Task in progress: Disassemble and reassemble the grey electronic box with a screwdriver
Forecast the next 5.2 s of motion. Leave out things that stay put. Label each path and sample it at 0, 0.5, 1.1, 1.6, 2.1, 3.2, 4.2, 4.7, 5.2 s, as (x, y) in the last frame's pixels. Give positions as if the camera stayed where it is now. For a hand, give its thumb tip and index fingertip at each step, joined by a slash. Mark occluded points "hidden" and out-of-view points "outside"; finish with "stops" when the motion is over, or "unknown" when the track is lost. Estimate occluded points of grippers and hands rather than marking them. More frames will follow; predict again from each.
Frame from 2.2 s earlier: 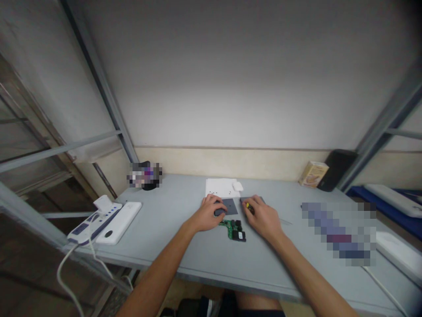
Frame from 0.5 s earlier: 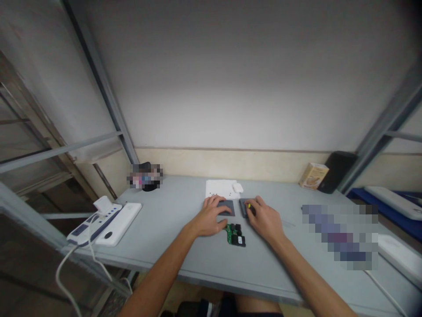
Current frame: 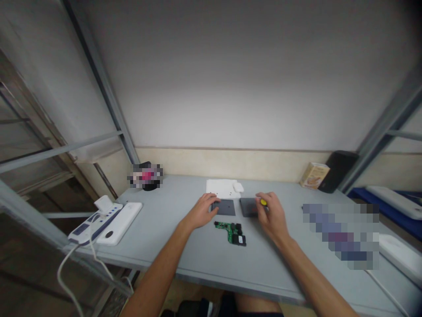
black and yellow screwdriver: (264, 204) (248, 232) (240, 209) (239, 210) (238, 210) (246, 187) (244, 187) (246, 186) (247, 185)
green circuit board: (233, 232) (232, 232) (227, 206) (228, 207) stops
left hand: (218, 208)/(222, 202) (218, 210)/(221, 197) (217, 217)/(218, 193) (218, 219)/(218, 193) (218, 220)/(218, 197) (215, 178)/(218, 179) (224, 192)/(225, 193) stops
right hand: (257, 201)/(254, 196) (244, 229)/(240, 223) (234, 213)/(231, 207) (233, 218)/(232, 210) (233, 218)/(233, 212) (248, 181)/(247, 183) (251, 179)/(246, 183) (254, 177)/(249, 182) (257, 176)/(251, 181)

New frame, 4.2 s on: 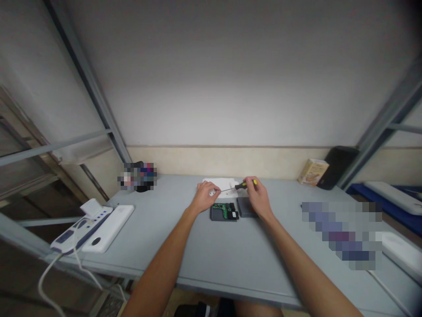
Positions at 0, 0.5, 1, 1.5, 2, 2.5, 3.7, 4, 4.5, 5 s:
black and yellow screwdriver: (241, 186) (243, 185) (244, 184) (246, 183) (248, 180) (244, 189) (243, 191) (248, 188) (254, 187) (252, 188)
left hand: (220, 191)/(221, 193) (221, 191)/(222, 193) (221, 190)/(222, 190) (221, 189)/(223, 190) (229, 197)/(228, 188) (234, 225)/(235, 205) (234, 224)/(236, 205) (234, 226)/(234, 204) (234, 227)/(236, 206) (235, 228)/(238, 205)
right hand: (248, 178)/(243, 181) (252, 176)/(246, 181) (254, 175)/(248, 180) (256, 174)/(250, 180) (256, 174)/(255, 173) (247, 183)/(245, 182) (245, 185)/(243, 184) (251, 180)/(249, 180) (261, 177)/(257, 178) (259, 178)/(256, 179)

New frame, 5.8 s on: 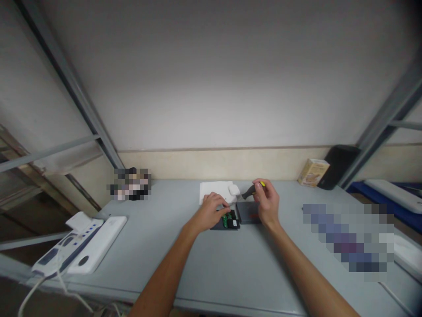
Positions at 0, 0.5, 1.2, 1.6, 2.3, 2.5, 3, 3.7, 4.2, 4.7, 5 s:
left hand: (232, 210)/(229, 211) (230, 208)/(229, 210) (234, 210)/(232, 210) (236, 217)/(232, 202) (235, 239)/(233, 207) (235, 240)/(234, 208) (233, 241)/(233, 209) (235, 230)/(232, 214) (235, 226)/(231, 216) (233, 232)/(232, 211) (233, 237)/(233, 209)
right hand: (256, 184)/(253, 184) (255, 185)/(253, 184) (252, 186)/(251, 184) (252, 187)/(251, 185) (251, 187)/(250, 186) (250, 188)/(249, 187) (248, 189)/(247, 188) (248, 187)/(248, 187) (250, 187)/(250, 186) (248, 187)/(247, 188) (244, 190)/(243, 191)

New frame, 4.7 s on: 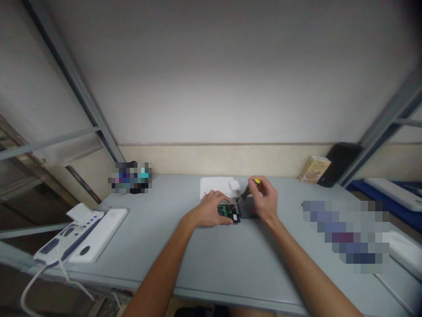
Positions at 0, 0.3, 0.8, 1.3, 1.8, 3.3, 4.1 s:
black and yellow screwdriver: (247, 191) (244, 192) (239, 192) (241, 187) (239, 190) stops
right hand: (249, 182)/(249, 182) (245, 185)/(244, 186) (240, 187)/(235, 183) (237, 180)/(235, 177) (237, 182)/(234, 182) (235, 183)/(234, 186) (242, 178)/(239, 184)

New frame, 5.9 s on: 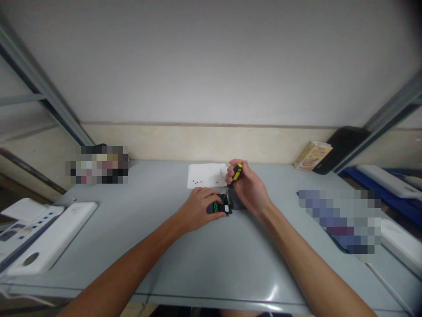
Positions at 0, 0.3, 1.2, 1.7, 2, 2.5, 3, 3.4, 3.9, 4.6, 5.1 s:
black and yellow screwdriver: (234, 179) (235, 181) (231, 172) (230, 174) (231, 173) (233, 176) (237, 169) (236, 169) (232, 170) stops
green circuit board: (220, 206) (220, 205) (217, 199) (217, 199) (216, 198) stops
grey box base shell: (218, 207) (218, 206) (215, 201) (215, 200) stops
left hand: (225, 216)/(223, 205) (226, 216)/(222, 202) (223, 209)/(221, 193) (223, 209)/(221, 193) (222, 206)/(220, 190) (189, 182)/(195, 178) (196, 180)/(202, 179) (201, 182)/(204, 179) (205, 185)/(205, 182) stops
right hand: (244, 161)/(233, 165) (244, 162)/(238, 166) (236, 160)/(227, 160) (236, 164)/(231, 164) (238, 163)/(228, 163) (234, 166)/(233, 166) (243, 161)/(242, 162) (243, 160)/(241, 162) stops

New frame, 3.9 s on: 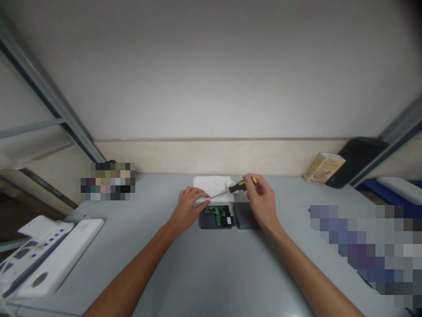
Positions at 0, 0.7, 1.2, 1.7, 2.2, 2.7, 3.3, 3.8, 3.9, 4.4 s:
black and yellow screwdriver: (237, 187) (235, 187) (235, 187) (235, 188) (233, 190) (230, 194) (228, 195) (217, 192) (214, 190) (213, 190)
left hand: (209, 201)/(210, 198) (208, 200)/(210, 200) (208, 199)/(210, 200) (210, 203)/(212, 203) (204, 199)/(208, 206) (207, 201)/(207, 210) (207, 202)/(209, 210) (209, 204)/(208, 212) stops
right hand: (246, 178)/(243, 178) (245, 179)/(242, 179) (246, 178)/(243, 178) (243, 180)/(240, 179) (240, 183)/(238, 182) (235, 186)/(234, 186) (233, 188)/(231, 187) (219, 187)/(213, 181) (215, 185)/(208, 180) (214, 176)/(209, 176)

